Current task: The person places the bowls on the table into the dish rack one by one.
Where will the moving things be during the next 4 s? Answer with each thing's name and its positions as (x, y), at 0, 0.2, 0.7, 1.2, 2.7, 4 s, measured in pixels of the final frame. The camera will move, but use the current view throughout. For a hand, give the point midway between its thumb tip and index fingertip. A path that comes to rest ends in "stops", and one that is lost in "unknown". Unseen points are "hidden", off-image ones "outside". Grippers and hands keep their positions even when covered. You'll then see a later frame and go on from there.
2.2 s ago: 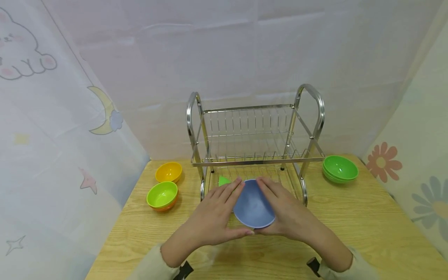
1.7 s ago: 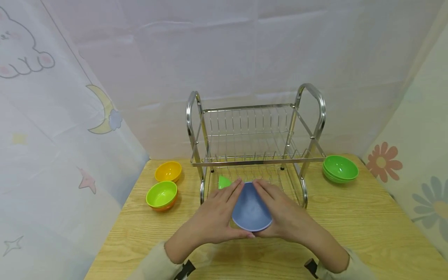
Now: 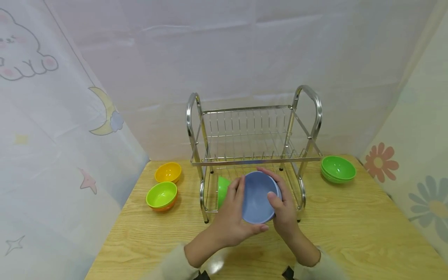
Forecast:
blue bowl: (259, 198) (260, 198) (262, 198) (262, 199) (252, 190) (242, 192)
left hand: (260, 199) (262, 199) (262, 200) (262, 200) (217, 131) (210, 98)
right hand: (269, 182) (271, 181) (269, 184) (268, 185) (251, 178) (238, 180)

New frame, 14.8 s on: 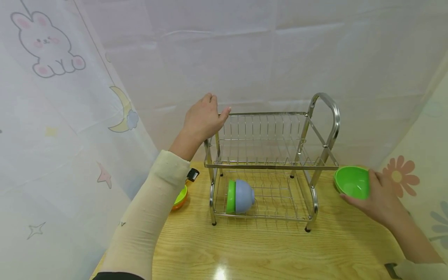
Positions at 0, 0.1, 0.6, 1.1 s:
shallow green bowl: (354, 183) (353, 184) (348, 189) (338, 194)
right hand: (361, 182) (360, 184) (353, 192) (345, 194)

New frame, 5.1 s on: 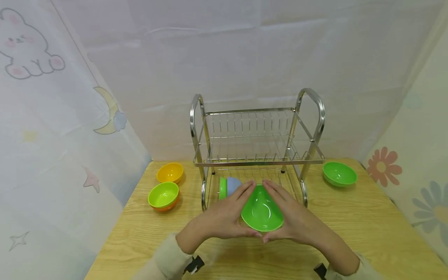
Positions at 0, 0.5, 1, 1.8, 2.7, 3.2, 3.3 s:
shallow green bowl: (262, 208) (264, 196) (266, 194) (265, 196) (268, 190) (262, 191) (261, 191)
left hand: (263, 208) (263, 198) (266, 198) (263, 201) (212, 112) (212, 99) (213, 99)
right hand: (268, 211) (273, 193) (276, 181) (271, 184) (269, 178) (261, 179) (260, 179)

